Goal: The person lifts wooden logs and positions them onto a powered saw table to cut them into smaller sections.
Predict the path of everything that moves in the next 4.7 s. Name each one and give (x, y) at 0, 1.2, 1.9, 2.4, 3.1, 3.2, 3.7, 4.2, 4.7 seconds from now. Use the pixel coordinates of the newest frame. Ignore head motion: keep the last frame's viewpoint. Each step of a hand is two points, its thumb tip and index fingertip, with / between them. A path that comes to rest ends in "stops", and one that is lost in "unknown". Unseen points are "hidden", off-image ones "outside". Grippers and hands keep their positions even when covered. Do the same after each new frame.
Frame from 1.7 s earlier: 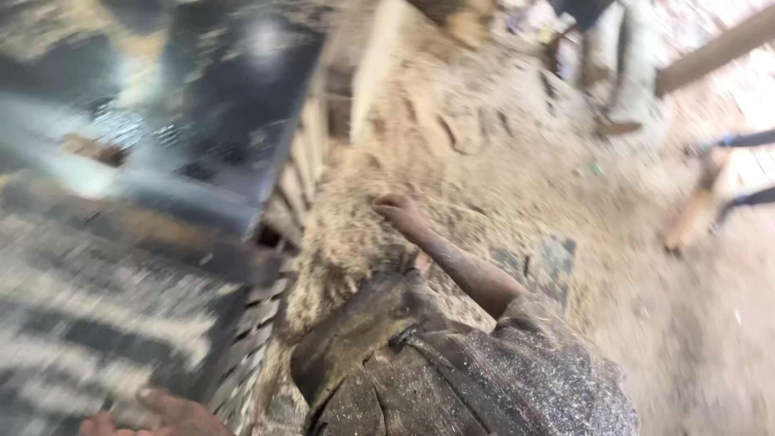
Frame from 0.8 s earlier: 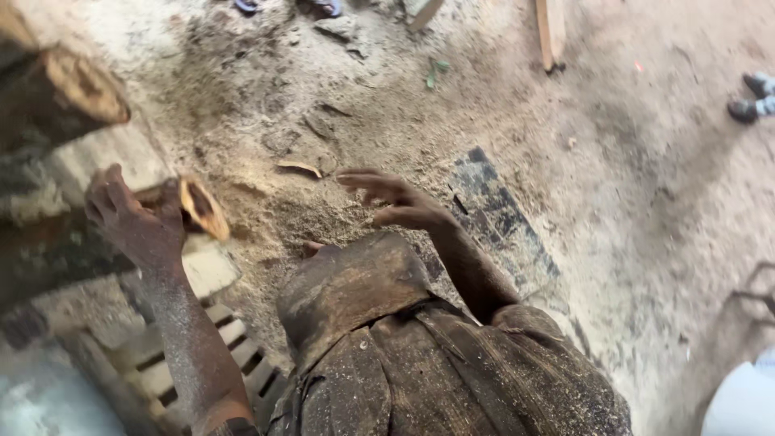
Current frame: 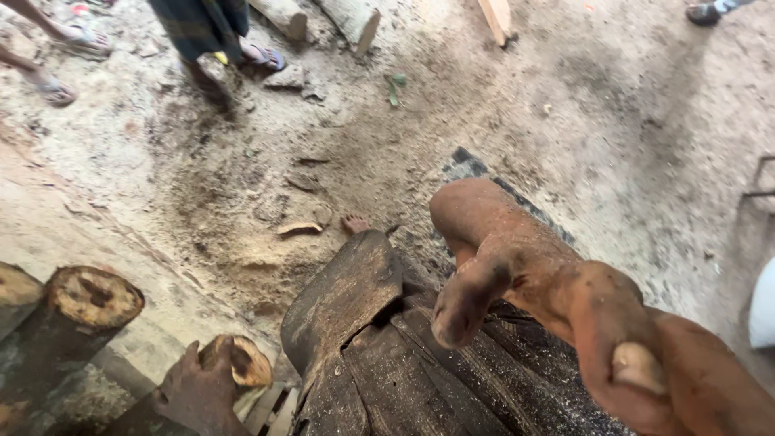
dark bark-covered log: (182, 406) (109, 391) outside outside outside outside outside (168, 381) (232, 373)
left hand: (226, 341)/(194, 347) (201, 311)/(187, 312) (271, 350)/(246, 343) (211, 357)/(212, 327) (154, 423)/(126, 382) (159, 431)/(136, 393) outside/(282, 407) (313, 354)/(302, 317) (373, 348)/(361, 305)
right hand: outside (201, 296)/(206, 311) (235, 358)/(199, 326) (234, 276)/(243, 276) (146, 351)/(168, 345) (148, 365)/(166, 358) (289, 403)/(299, 407) (295, 278)/(312, 292) (219, 268)/(218, 254)

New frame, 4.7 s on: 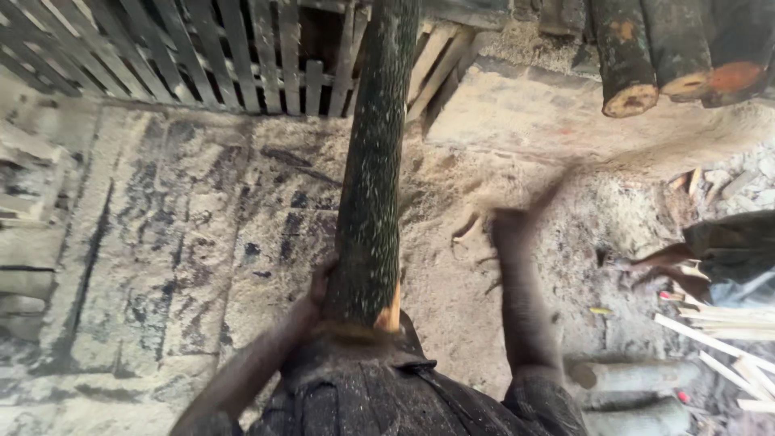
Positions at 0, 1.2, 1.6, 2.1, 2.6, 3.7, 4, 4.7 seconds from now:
dark bark-covered log: (378, 151) (355, 124) (348, 135) (343, 153) (335, 146) (333, 114) (338, 70) outside
left hand: (338, 255)/(371, 259) (332, 236)/(360, 242) (324, 239)/(353, 241) (321, 275)/(352, 277) (313, 257)/(347, 264) (309, 225)/(341, 232) (312, 195)/(343, 205) (324, 131)/(348, 136)
right hand: (474, 199)/(461, 189) (350, 245)/(384, 197) (345, 257)/(384, 215) (335, 308)/(377, 258) (327, 283)/(365, 236) (323, 249)/(361, 208) (329, 219)/(363, 180) (327, 130)/(362, 100)

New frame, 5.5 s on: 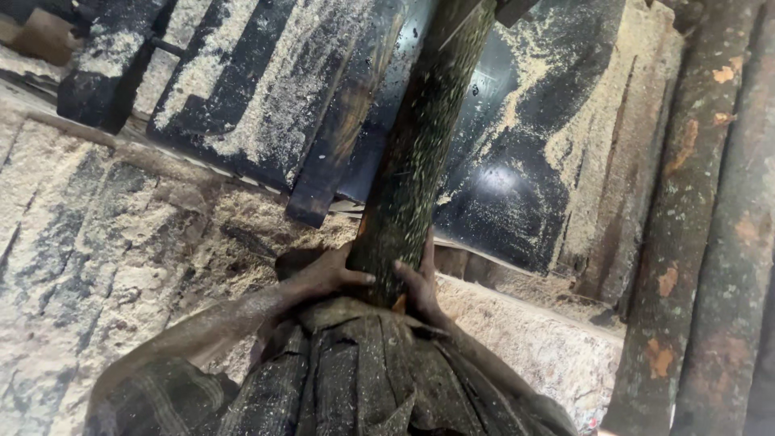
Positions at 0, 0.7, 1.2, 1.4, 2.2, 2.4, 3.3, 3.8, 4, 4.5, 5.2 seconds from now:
dark bark-covered log: (424, 133) (444, 64) (444, 46) (436, 35) (436, 35) (436, 35) (364, 290) outside outside outside outside
left hand: (373, 273)/(371, 245) (413, 154)/(403, 143) (341, 200)/(332, 174) (336, 180)/(334, 163) (342, 220)/(336, 199) (362, 292)/(344, 252) (320, 397)/(336, 399) outside outside outside outside
right hand: (393, 265)/(427, 221) (438, 137)/(465, 113) (464, 50)/(477, 54) (483, 83)/(475, 88) (484, 271)/(491, 261) (512, 314)/(502, 302) (333, 420)/(366, 377) outside outside outside outside

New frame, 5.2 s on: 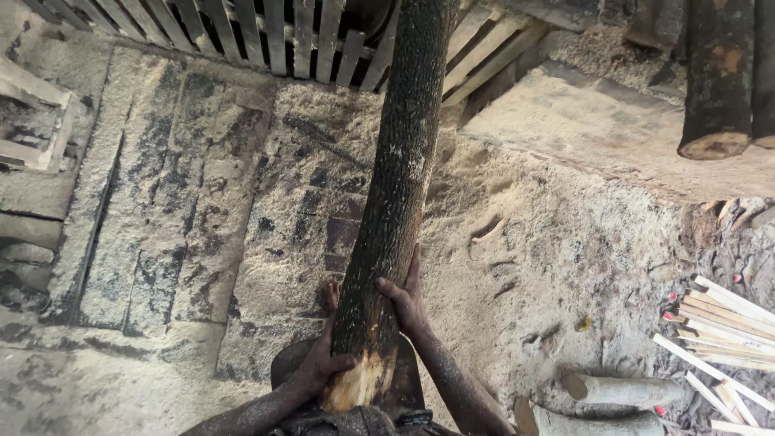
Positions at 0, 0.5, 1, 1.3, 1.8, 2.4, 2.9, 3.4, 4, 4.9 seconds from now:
dark bark-covered log: (401, 176) (403, 166) (407, 152) (412, 140) (420, 129) (425, 113) (435, 91) (448, 41) outside outside
left hand: (357, 361)/(342, 305) (357, 349)/(346, 297) (365, 334)/(349, 282) (368, 325)/(355, 275) (372, 314)/(355, 266) (377, 294)/(362, 249) (382, 277)/(370, 228) (393, 242)/(378, 197) (396, 215)/(376, 171) (396, 131)/(404, 105)
right hand: (378, 283)/(421, 246) (379, 275)/(423, 238) (383, 263)/(427, 228) (389, 253)/(431, 219) (395, 241)/(436, 206) (398, 222)/(444, 188) (408, 203)/(450, 171) (416, 169)/(459, 143) (411, 213)/(460, 145) (445, 113)/(484, 46)

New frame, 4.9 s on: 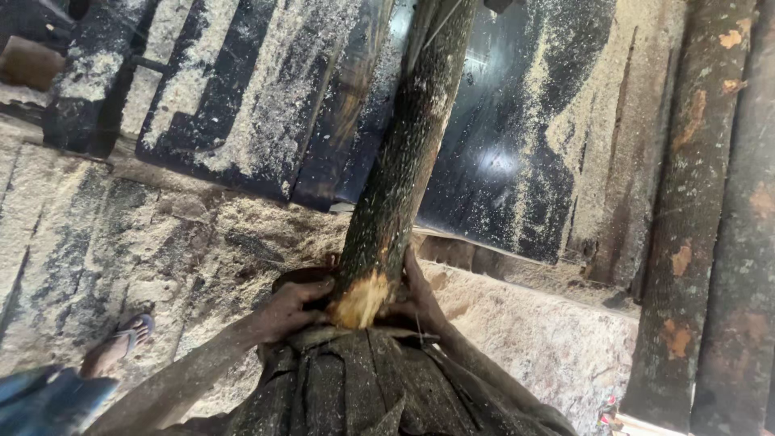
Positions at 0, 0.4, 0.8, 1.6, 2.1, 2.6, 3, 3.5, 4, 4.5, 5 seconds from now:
dark bark-covered log: (412, 139) (441, 87) (442, 53) (444, 30) outside outside outside (409, 173) (364, 289) (304, 367) (292, 371)
left hand: (330, 317)/(340, 287) (357, 240)/(362, 219) (376, 171)/(376, 150) (394, 72)/(393, 66) (345, 113)/(338, 88) (343, 191)/(316, 174) (371, 225)/(355, 201) (393, 241)/(370, 224) outside/(310, 404) outside outside
right hand: (375, 309)/(412, 244) (412, 231)/(444, 172) (425, 166)/(450, 112) (444, 76)/(449, 57) (411, 123)/(432, 115) (450, 193)/(475, 187) (456, 196)/(479, 190) (420, 237)/(416, 223) (366, 290)/(374, 276) (300, 382)/(344, 342) (290, 384)/(343, 346)

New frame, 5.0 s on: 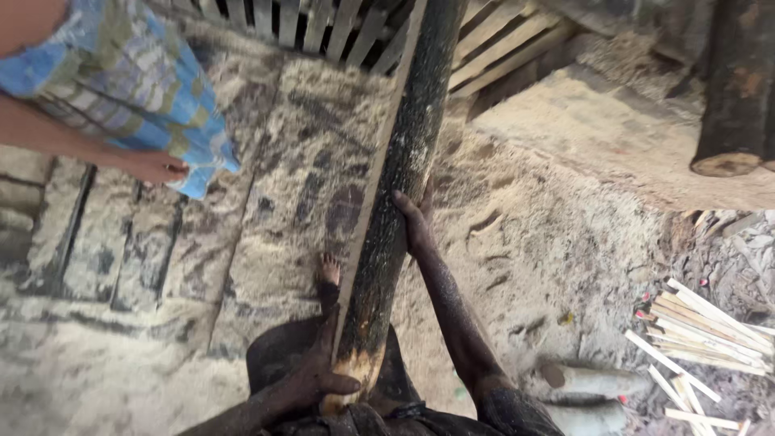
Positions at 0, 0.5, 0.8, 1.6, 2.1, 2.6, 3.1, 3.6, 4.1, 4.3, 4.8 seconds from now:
dark bark-covered log: (403, 176) (393, 164) (400, 137) outside outside outside outside outside outside outside outside
left hand: (358, 384)/(336, 299) (360, 369)/(336, 287) (357, 341)/(339, 264) (399, 220)/(379, 156) (417, 175)/(390, 114) (446, 83)/(427, 24) outside outside outside outside outside
right hand: (397, 194)/(437, 177) (400, 184)/(433, 165) (404, 160)/(436, 146) (448, 38)/(475, 31) (468, 6)/(489, 2) (450, 113)/(480, 49) outside outside (474, 47)/(478, 47) (477, 66)/(481, 66) (544, 52)/(602, 32)

